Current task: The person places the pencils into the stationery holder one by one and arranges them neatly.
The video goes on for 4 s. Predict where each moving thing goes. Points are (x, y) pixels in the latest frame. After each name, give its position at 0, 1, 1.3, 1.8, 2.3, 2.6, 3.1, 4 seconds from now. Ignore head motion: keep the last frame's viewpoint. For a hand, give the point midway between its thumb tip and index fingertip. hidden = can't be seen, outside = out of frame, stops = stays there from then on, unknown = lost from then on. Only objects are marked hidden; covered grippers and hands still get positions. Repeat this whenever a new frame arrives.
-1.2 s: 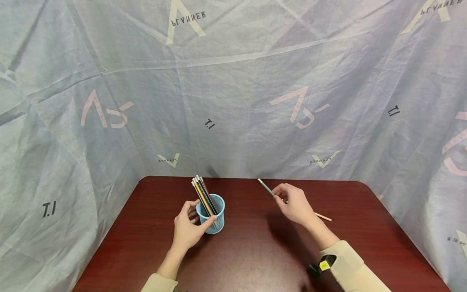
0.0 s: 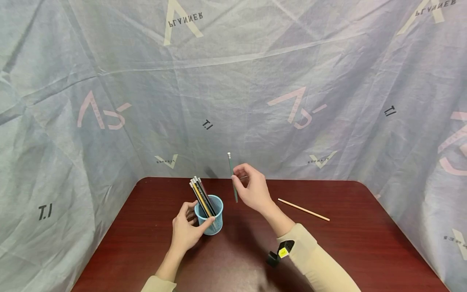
green pencil with white eraser: (233, 178) (215, 189) (212, 192) (208, 195) stops
right hand: (235, 175) (217, 186) (215, 190) (212, 193) (212, 194) (213, 193) (239, 185) (286, 190)

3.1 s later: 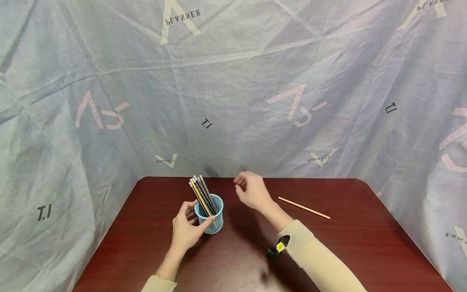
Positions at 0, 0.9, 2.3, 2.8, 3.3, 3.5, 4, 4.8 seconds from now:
yellow pencil with white eraser: (304, 208) (304, 208) (301, 208) (291, 203) (277, 195) (271, 192) (247, 183) (218, 177)
right hand: (239, 184) (286, 189) (299, 208) (291, 201) (277, 193) (272, 190) (248, 182) (221, 175)

